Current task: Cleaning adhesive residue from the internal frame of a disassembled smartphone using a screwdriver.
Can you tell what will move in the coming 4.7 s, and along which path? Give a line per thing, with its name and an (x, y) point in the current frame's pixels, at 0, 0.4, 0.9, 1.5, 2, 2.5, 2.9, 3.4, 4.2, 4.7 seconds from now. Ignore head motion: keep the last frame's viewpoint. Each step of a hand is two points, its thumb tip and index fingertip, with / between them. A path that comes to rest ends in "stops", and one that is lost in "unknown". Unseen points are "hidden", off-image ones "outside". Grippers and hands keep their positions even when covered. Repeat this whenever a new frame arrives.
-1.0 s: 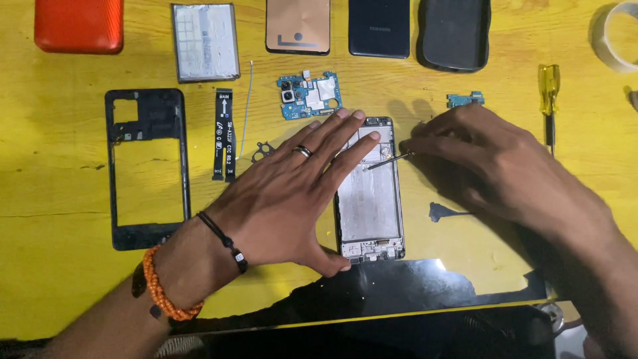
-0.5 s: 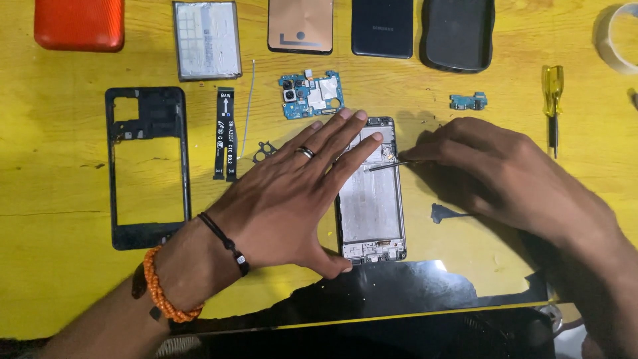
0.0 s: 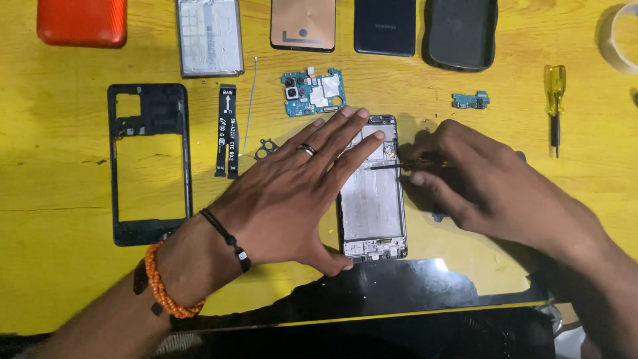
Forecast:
right hand: (421, 176)/(411, 158) (429, 174)/(413, 162) (421, 169)/(411, 159) (420, 173)/(420, 155) (413, 172)/(410, 151) (399, 167)/(414, 157) (413, 172)/(421, 157) (437, 168)/(419, 167) (419, 169)/(412, 161) (426, 160)/(417, 164)

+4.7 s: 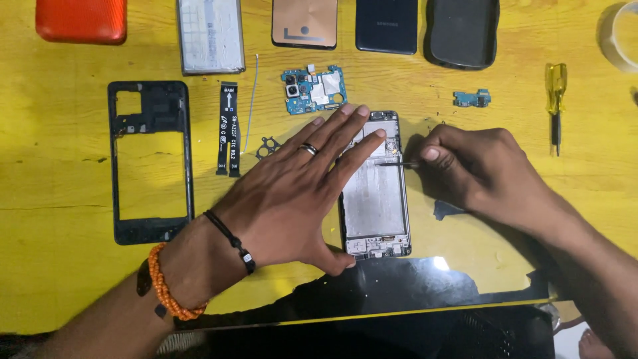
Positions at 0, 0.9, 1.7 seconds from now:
right hand: (425, 158)/(417, 162) (416, 162)/(410, 160) (420, 179)/(406, 162)

